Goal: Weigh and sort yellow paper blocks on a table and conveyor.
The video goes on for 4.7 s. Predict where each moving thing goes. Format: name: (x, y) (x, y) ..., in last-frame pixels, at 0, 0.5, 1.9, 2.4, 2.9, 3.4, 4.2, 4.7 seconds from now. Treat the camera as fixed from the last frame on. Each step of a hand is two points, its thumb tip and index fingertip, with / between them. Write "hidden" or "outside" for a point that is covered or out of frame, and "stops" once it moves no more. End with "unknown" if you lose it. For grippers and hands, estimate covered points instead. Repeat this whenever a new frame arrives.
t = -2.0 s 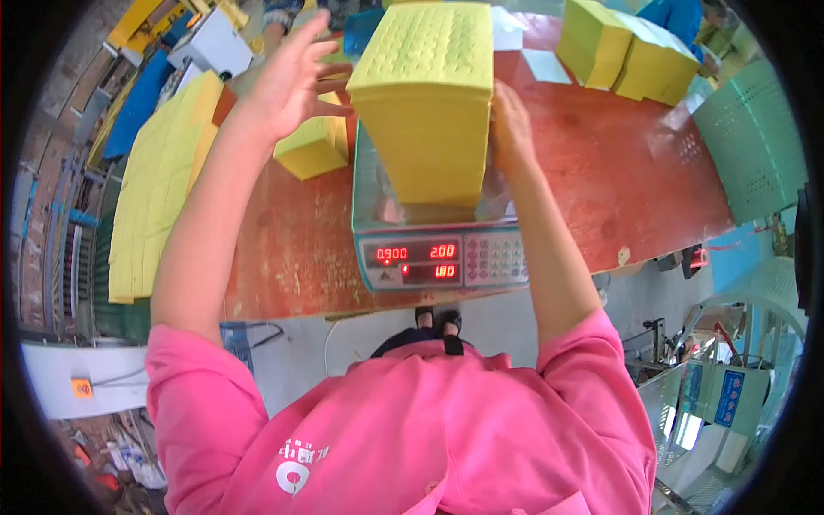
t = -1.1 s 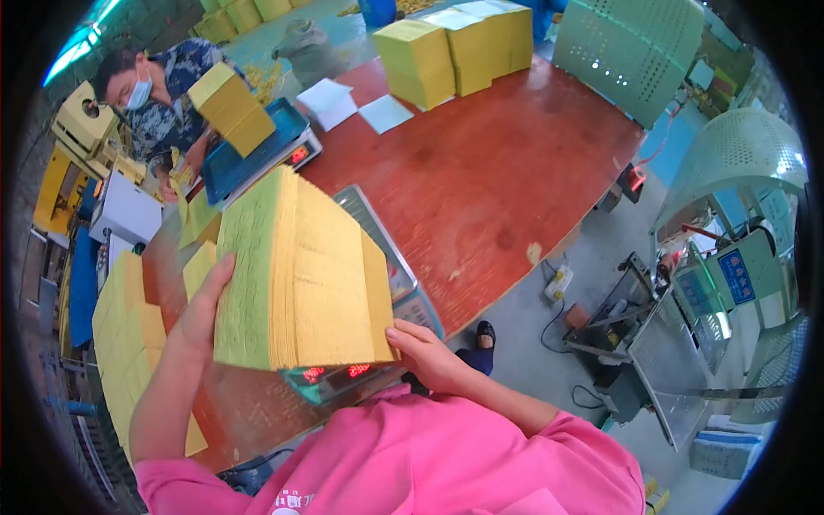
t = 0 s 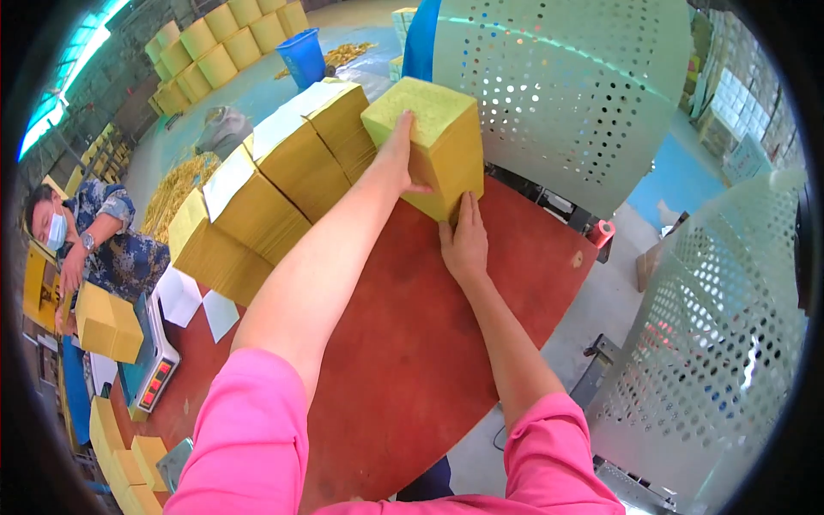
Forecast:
yellow paper block: hidden hidden outside outside outside (164, 498) outside outside
yellow paper block: hidden hidden (147, 503) (147, 503) (147, 503) (147, 503) (146, 501) outside
left hand: (411, 108)/(410, 132) (439, 215)/(445, 209) outside outside outside (180, 504)/(184, 502) (157, 508)/(142, 503) outside
right hand: (445, 224)/(469, 193) (438, 214)/(443, 210) outside outside outside (167, 504)/(152, 484) (142, 496)/(134, 487) outside

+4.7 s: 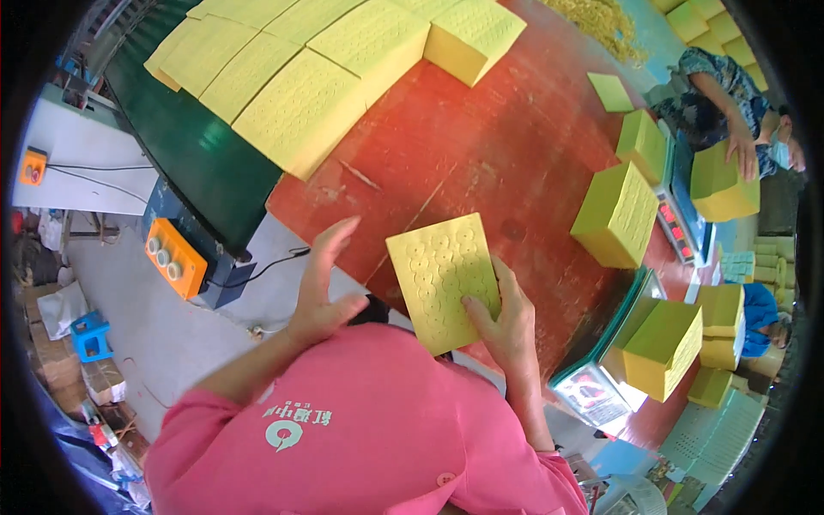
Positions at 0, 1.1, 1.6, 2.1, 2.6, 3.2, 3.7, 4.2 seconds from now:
yellow paper block: (663, 349) (663, 349) (663, 349) (663, 349) (663, 349) (653, 345) (655, 329) (655, 329)
yellow paper block: (444, 283) (705, 388) (702, 360) (698, 361) (696, 357) (703, 335) (714, 334) (714, 334)
left hand: (374, 306)/(361, 232) (721, 384)/(713, 348) (729, 349)/(707, 325) (727, 352)/(707, 327) (716, 325)/(703, 306) (684, 311)/(671, 291) (617, 370)/(624, 354) (619, 378)/(623, 373)
right hand: (468, 298)/(491, 263) (703, 394)/(701, 364) (698, 372)/(693, 353) (691, 375)/(689, 355) (687, 379)/(687, 358) (684, 355)/(676, 331) (650, 413)/(649, 390) (644, 409)/(642, 390)

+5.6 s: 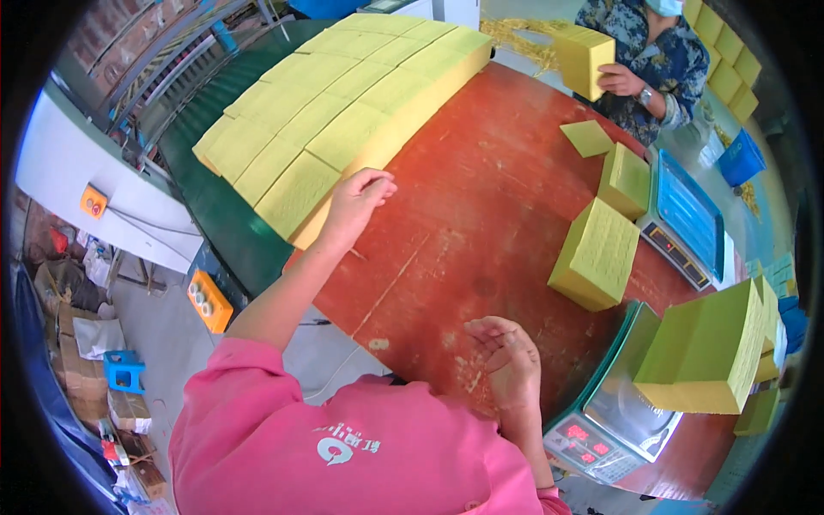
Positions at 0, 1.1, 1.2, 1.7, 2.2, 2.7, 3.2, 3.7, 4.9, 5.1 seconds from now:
loose yellow paper sheets: (587, 138) (587, 138) (587, 138) (587, 138) (587, 138) (594, 143) (634, 173) (630, 161) (589, 143) (589, 143)
left hand: (389, 182)/(395, 184) (527, 316)/(532, 316) (533, 320)/(539, 319) (530, 226)/(533, 225) (570, 153)/(571, 152) (583, 158)/(582, 159) (620, 188)/(620, 184) (609, 170)/(609, 166) (563, 150)/(562, 148) (566, 152)/(564, 156)
right hand: (509, 335)/(491, 322) (546, 416)/(533, 403) (552, 423)/(539, 411) (491, 367)/(483, 356) (485, 370)/(490, 357) (484, 373)/(490, 361) (484, 369)/(493, 355) (488, 365)/(494, 352) (486, 369)/(490, 357) (487, 371)/(488, 359)

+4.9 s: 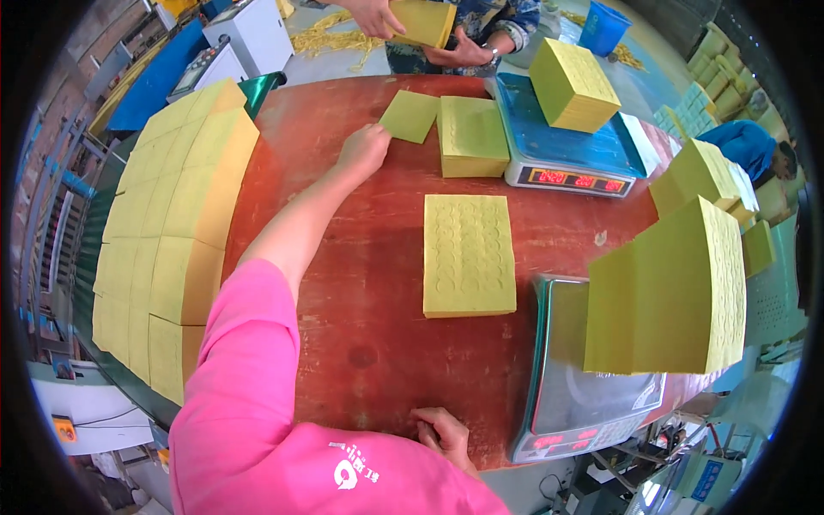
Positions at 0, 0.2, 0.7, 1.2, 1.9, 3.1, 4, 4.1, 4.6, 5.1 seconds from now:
thin sheaf of yellow paper: hidden hidden (175, 356) (175, 356) (167, 348) (166, 360) (157, 385) (166, 407) (264, 459) (748, 288)
left hand: (382, 142)/(381, 140) (388, 142)/(387, 147) (206, 394)/(204, 392) (183, 386)/(174, 377) (164, 376)/(164, 367) (178, 384)/(175, 384) (170, 398)/(169, 397) (188, 422)/(185, 419) (237, 440)/(243, 434) (734, 258)/(713, 272)
right hand: (419, 424)/(415, 414) (421, 425)/(413, 417) (429, 405)/(419, 402) (428, 402)/(418, 399) (305, 464)/(302, 459) (224, 396)/(222, 389) (214, 397)/(214, 393) (204, 398)/(203, 392) (298, 459)/(294, 438) (761, 284)/(767, 241)

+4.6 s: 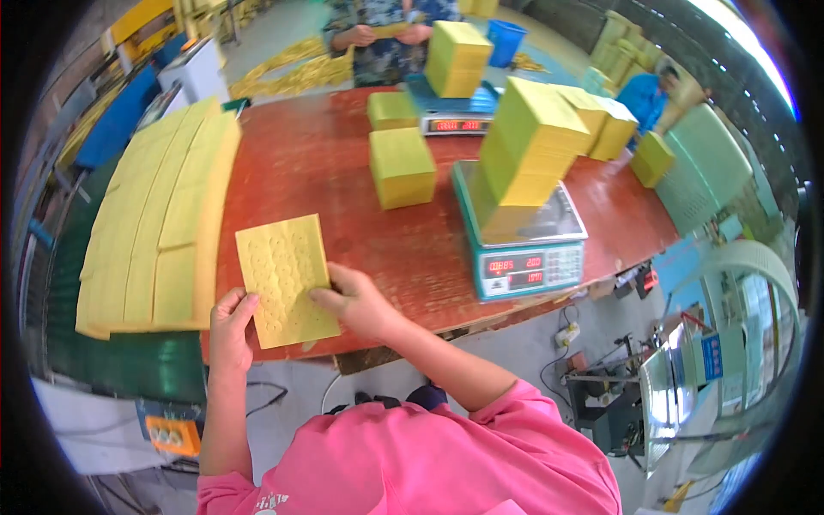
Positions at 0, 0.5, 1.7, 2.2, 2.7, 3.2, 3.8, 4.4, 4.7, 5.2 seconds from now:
thin sheaf of yellow paper: (287, 281) (561, 93) (551, 102) (574, 113) (574, 113) (574, 113) (569, 103) (584, 188) (491, 234) (186, 276)
left hand: (255, 295)/(260, 293) (538, 81)/(530, 92) (516, 92)/(503, 105) (425, 188)/(431, 211) (400, 245)/(409, 265) (499, 178)/(502, 187) (560, 121)/(555, 114) (566, 239)/(578, 228) (461, 248)/(456, 232) (162, 287)/(168, 276)
right hand: (315, 290)/(310, 275) (581, 96)/(584, 84) (565, 108)/(567, 99) (604, 200)/(598, 191) (594, 243)/(588, 234) (585, 246)/(578, 240) (567, 254)/(562, 247) (600, 210)/(573, 194) (509, 262)/(494, 235) (362, 302)/(347, 284)

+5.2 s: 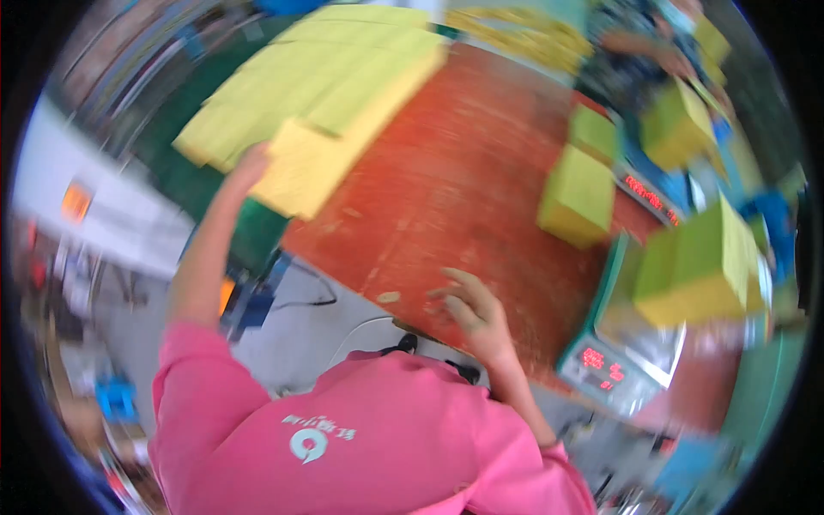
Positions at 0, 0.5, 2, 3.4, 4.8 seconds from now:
yellow paper block: (663, 281) (663, 281) (665, 365) (740, 353) hidden
yellow paper block: (716, 257) (716, 257) (708, 337) (757, 339) hidden
thin sheaf of yellow paper: (296, 165) (362, 122) hidden hidden hidden
left hand: (267, 162)/(279, 155) (403, 145)/(406, 135) (741, 325)/(723, 333) (738, 381)/(732, 377) (222, 314)/(209, 293)
right hand: (449, 299)/(446, 272) (461, 330)/(457, 315) (677, 373)/(667, 358) (729, 368)/(731, 366) (239, 322)/(220, 297)

